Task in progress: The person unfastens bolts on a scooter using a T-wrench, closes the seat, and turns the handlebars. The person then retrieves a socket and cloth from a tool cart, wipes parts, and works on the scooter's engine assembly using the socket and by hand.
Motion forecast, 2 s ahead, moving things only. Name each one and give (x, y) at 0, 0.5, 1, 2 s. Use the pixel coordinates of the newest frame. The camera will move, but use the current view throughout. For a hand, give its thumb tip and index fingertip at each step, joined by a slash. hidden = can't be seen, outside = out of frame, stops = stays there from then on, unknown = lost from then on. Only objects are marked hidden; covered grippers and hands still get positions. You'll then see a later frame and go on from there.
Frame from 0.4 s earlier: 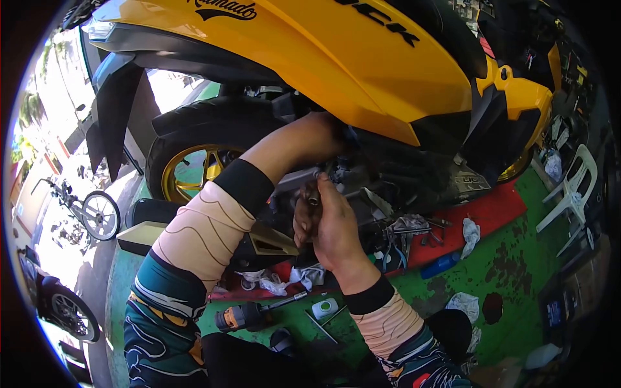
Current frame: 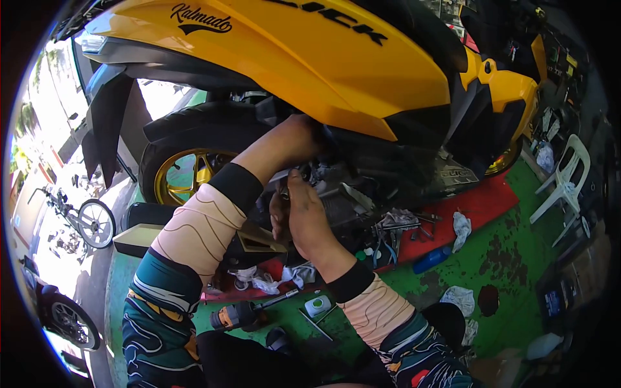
metal T-wrench: (285, 194) (283, 197) (327, 219) outside
left hand: (328, 150)/(329, 131) (326, 153)/(332, 121) (300, 173)/(297, 170) (342, 286)/(339, 271)
right hand: (294, 172)/(280, 195) (294, 171)/(280, 193) (332, 238)/(327, 252) outside

